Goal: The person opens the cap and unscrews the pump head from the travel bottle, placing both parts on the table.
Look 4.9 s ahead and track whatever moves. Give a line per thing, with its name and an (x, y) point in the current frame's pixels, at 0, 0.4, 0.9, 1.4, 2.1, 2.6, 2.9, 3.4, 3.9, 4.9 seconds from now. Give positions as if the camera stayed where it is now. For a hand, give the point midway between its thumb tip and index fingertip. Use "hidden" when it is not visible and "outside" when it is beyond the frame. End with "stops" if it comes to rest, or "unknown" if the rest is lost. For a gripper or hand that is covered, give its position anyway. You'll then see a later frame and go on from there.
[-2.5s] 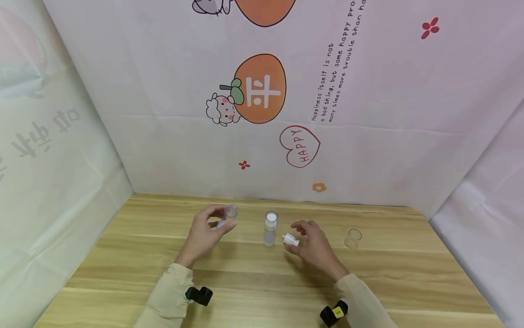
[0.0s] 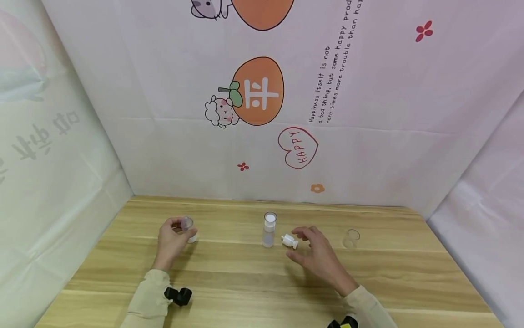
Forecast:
left hand: (194, 226) (194, 222) (195, 213) (205, 209) (225, 209) (240, 213) (248, 217) (261, 224) (269, 229) (277, 230)

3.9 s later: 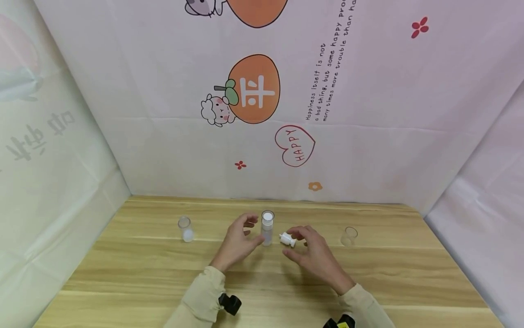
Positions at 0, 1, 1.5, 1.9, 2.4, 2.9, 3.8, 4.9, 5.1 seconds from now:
clear plastic cap: (268, 219) (267, 219) (267, 218) (266, 218) (265, 217) (267, 218) (271, 223) (272, 230) (272, 233)
left hand: (267, 228) (274, 229) (275, 231) (274, 230) (272, 227) (270, 229) (267, 231) (265, 237) (265, 239)
right hand: (290, 243) (289, 242) (289, 242) (289, 242) (289, 241) (288, 241) (286, 236) (281, 234) (281, 235)

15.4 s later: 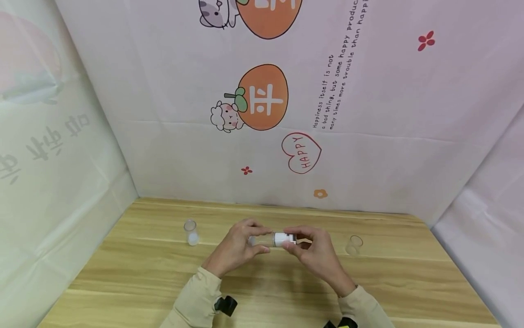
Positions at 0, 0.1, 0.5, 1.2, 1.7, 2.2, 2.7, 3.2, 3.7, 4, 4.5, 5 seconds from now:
clear plastic cap: (286, 240) (286, 239) (287, 240) (288, 240) (293, 239) (297, 238) (302, 238) (307, 237) (314, 236) (317, 237) (322, 239) (322, 241)
right hand: (288, 239) (288, 239) (289, 240) (290, 240) (293, 239) (298, 237) (303, 236) (308, 234) (314, 233) (317, 233) (320, 237) (320, 239)

